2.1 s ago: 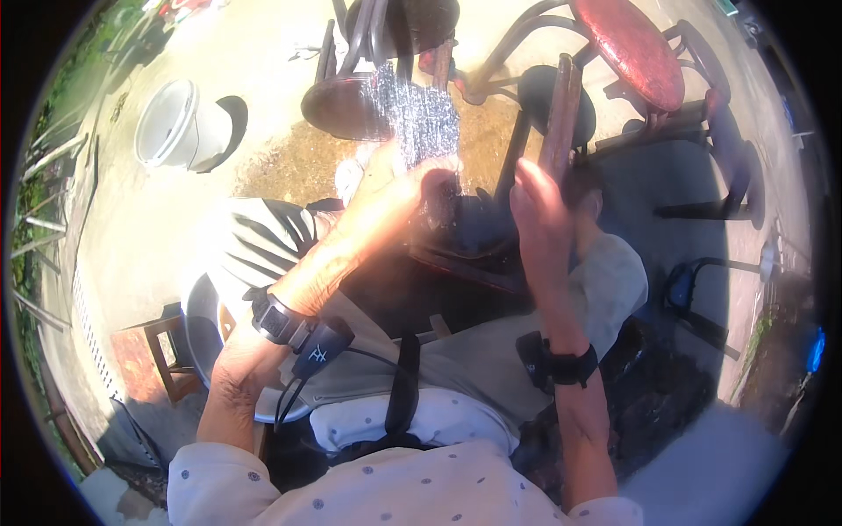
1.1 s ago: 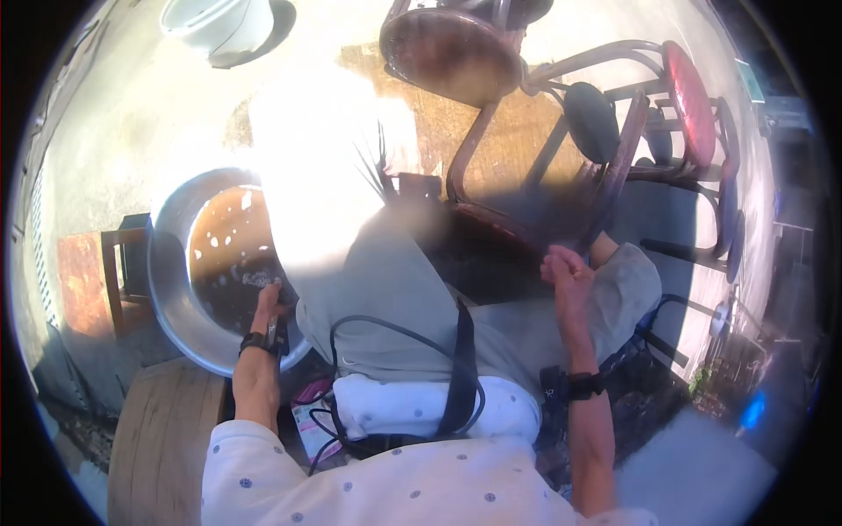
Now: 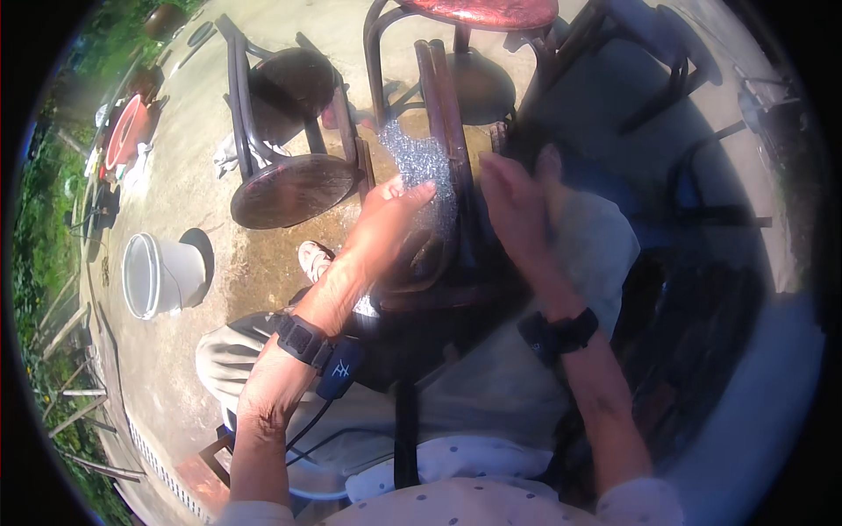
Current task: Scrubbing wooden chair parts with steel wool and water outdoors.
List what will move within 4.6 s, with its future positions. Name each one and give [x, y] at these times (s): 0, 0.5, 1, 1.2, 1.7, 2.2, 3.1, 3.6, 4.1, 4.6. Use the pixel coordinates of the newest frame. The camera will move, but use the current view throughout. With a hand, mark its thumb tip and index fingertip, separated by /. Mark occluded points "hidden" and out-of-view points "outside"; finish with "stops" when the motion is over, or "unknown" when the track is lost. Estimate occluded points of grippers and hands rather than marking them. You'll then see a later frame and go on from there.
silver steel wool scrubber: [424, 168] [447, 149] [426, 167] [424, 116] [442, 197] [422, 128] [430, 113] [428, 74] [434, 70] [436, 67]
round stool with dark brown double legs: [458, 224] [451, 237] [449, 236] [456, 228] [449, 229] [453, 232] [452, 213] [452, 195] [458, 194] [459, 189]
left hand: [422, 191]/[423, 182] [463, 266]/[446, 246] [463, 276]/[451, 255] [467, 279]/[457, 258] [467, 277]/[456, 258] [467, 279]/[458, 259] [477, 278]/[461, 259] [476, 286]/[466, 269] stops
right hand: [482, 179]/[478, 162] [450, 185]/[445, 154] [448, 190]/[437, 156] [437, 136]/[427, 106] [455, 212]/[442, 177] [442, 149]/[432, 117] [441, 138]/[437, 103] [437, 79]/[431, 51] [434, 58]/[434, 38] [433, 55]/[432, 38]

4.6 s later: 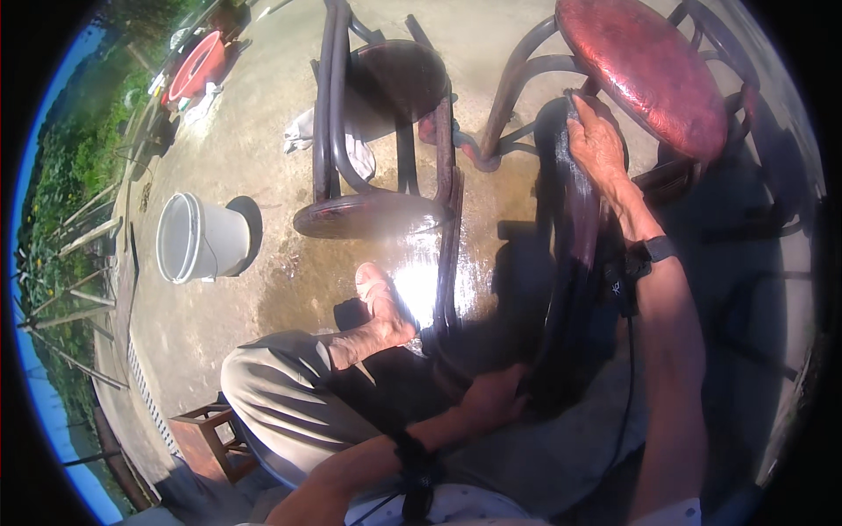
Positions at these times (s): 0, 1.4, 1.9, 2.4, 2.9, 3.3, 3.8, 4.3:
silver steel wool scrubber: [568, 138] [560, 165] [560, 158] [559, 157] [546, 290] [557, 169] [553, 296] [541, 322]
round stool with dark brown double legs: [553, 302] [546, 311] [548, 304] [550, 309] [529, 334] [549, 327] [534, 343] [529, 340]
left hand: [527, 393]/[524, 371] [523, 390]/[517, 367] [522, 393]/[518, 371] [525, 389]/[516, 370] [521, 382]/[516, 360] [518, 386]/[512, 373] [518, 381]/[512, 363] [493, 350]/[494, 342]
right hand: [571, 125]/[574, 99] [563, 159]/[564, 127] [565, 135]/[564, 111] [566, 129]/[567, 110] [541, 325]/[549, 292] [562, 141]/[564, 112] [546, 302]/[554, 272] [541, 322]/[555, 296]

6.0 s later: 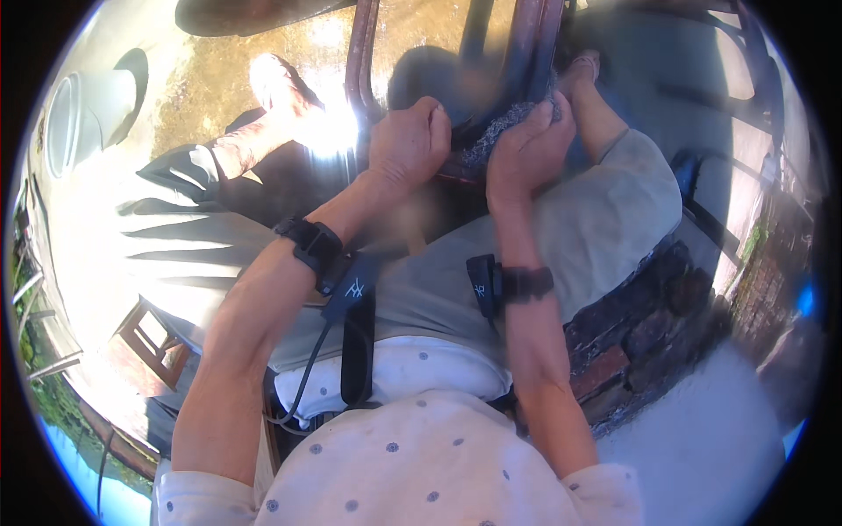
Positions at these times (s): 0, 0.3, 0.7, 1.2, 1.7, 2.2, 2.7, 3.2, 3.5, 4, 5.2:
silver steel wool scrubber: [500, 131] [528, 135] [507, 169] [468, 143] [451, 130] [454, 133] [462, 122] [506, 121] [487, 145] [441, 138] [515, 107]
left hand: [439, 113]/[437, 115] [431, 113]/[430, 118] [431, 117]/[428, 120] [431, 115]/[429, 121] [431, 112]/[428, 113] [431, 110]/[427, 113] [431, 110]/[427, 114] [434, 112]/[431, 115] [432, 109]/[429, 112] [425, 115]/[425, 119] [425, 121]/[419, 130]
right hand: [552, 106]/[552, 100] [542, 96]/[516, 101] [539, 128]/[527, 127] [486, 150]/[491, 120] [473, 166]/[472, 135] [473, 161]/[468, 133] [481, 144]/[478, 114] [516, 138]/[516, 111] [505, 163]/[501, 141] [469, 165]/[459, 143] [515, 130]/[528, 96]

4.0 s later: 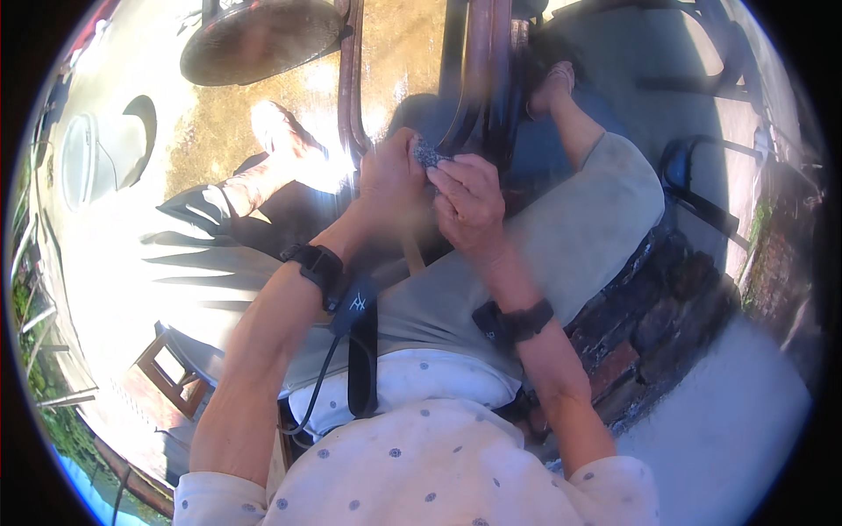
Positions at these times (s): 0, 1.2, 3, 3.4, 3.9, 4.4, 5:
silver steel wool scrubber: [429, 158] [492, 121] [474, 62] [451, 87] [432, 109] [459, 91] [456, 42]
round stool with dark brown double legs: [460, 121] [465, 115] [447, 53] [443, 56] [444, 77] [454, 97] [449, 94]
left hand: [417, 140]/[417, 144] [417, 146]/[412, 154] [437, 142]/[433, 142] [432, 145]/[428, 144] [414, 141]/[412, 144] [410, 150]/[412, 144] [410, 152]/[410, 147]
right hand: [458, 180]/[445, 160] [496, 143]/[502, 109] [484, 92]/[491, 68] [460, 125]/[460, 100] [447, 130]/[431, 110] [468, 98]/[459, 71] [471, 74]/[463, 46]

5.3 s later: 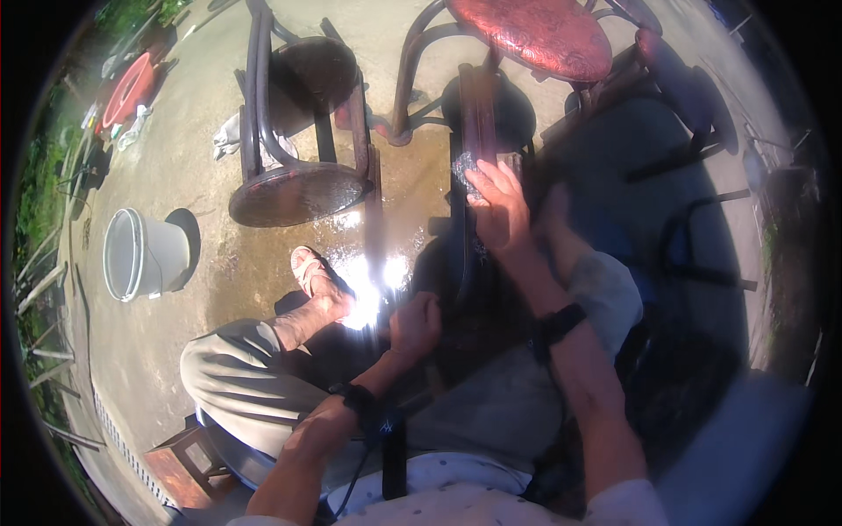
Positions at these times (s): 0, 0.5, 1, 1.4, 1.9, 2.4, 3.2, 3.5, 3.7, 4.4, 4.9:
silver steel wool scrubber: [464, 174] [492, 171] [471, 174] [482, 240] [451, 252] [478, 298] [494, 308] [499, 304] [490, 294] [482, 304] [469, 332]
round stool with dark brown double legs: [460, 256] [462, 248] [442, 259] [429, 269] [425, 280] [446, 285] [466, 256] [484, 257] [487, 250] [487, 263] [477, 279]
left hand: [434, 305]/[433, 301] [426, 308]/[426, 307] [426, 303]/[428, 311] [423, 317]/[420, 316] [425, 337]/[422, 320] [443, 358]/[444, 348] [468, 334]/[470, 306] [535, 269]/[515, 209] [543, 208]/[519, 202] [553, 186]/[527, 188] [538, 159]/[506, 166]
right hand: [475, 199]/[470, 175] [481, 168]/[498, 145] [453, 181]/[475, 152] [471, 217]/[465, 204] [434, 235]/[431, 220] [455, 279]/[448, 246] [478, 306]/[478, 268] [479, 312]/[480, 271] [469, 306]/[473, 264] [466, 310]/[465, 265] [456, 313]/[454, 274]

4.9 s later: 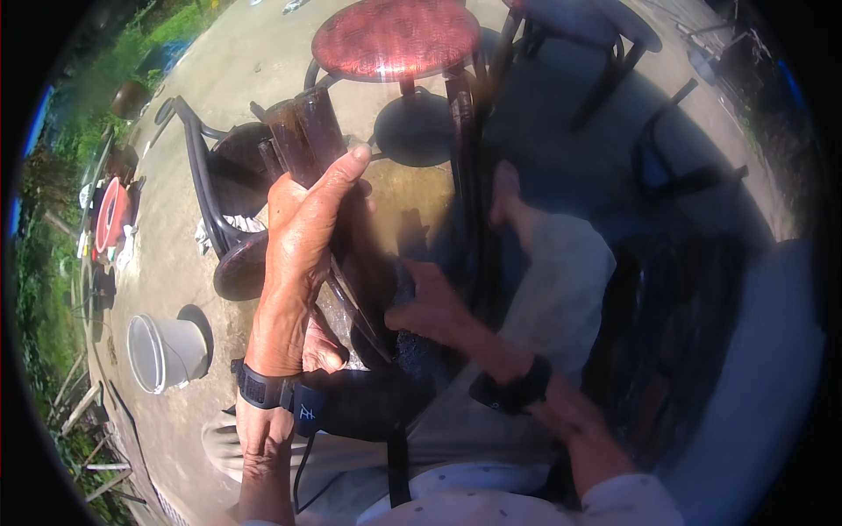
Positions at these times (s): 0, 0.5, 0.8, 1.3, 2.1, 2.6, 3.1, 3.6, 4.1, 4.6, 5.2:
silver steel wool scrubber: [410, 329] [395, 343] [389, 359] [398, 366] [404, 365] [373, 345] [413, 311] [333, 336] [333, 354] [353, 343] [340, 348]
round stool with dark brown double legs: [379, 276] [374, 270] [374, 287] [378, 296] [386, 294] [367, 283] [410, 291] [387, 320] [385, 320] [391, 308] [393, 312]
left hand: [357, 152]/[351, 171] [348, 138]/[350, 161] [361, 184]/[356, 195] [370, 203]/[366, 209] [381, 202]/[373, 206] [331, 268]/[326, 239] [392, 362]/[375, 339] [326, 371]/[306, 336] [311, 375]/[309, 341] [313, 367]/[319, 334] [313, 362]/[320, 331]
right hand: [388, 315]/[379, 281] [377, 310]/[372, 278] [372, 329]/[369, 290] [381, 343]/[377, 303] [383, 337]/[379, 303] [356, 351]/[352, 307] [411, 322]/[407, 301] [344, 366]/[338, 329] [355, 355]/[343, 349] [362, 347]/[358, 341] [361, 361]/[351, 351]

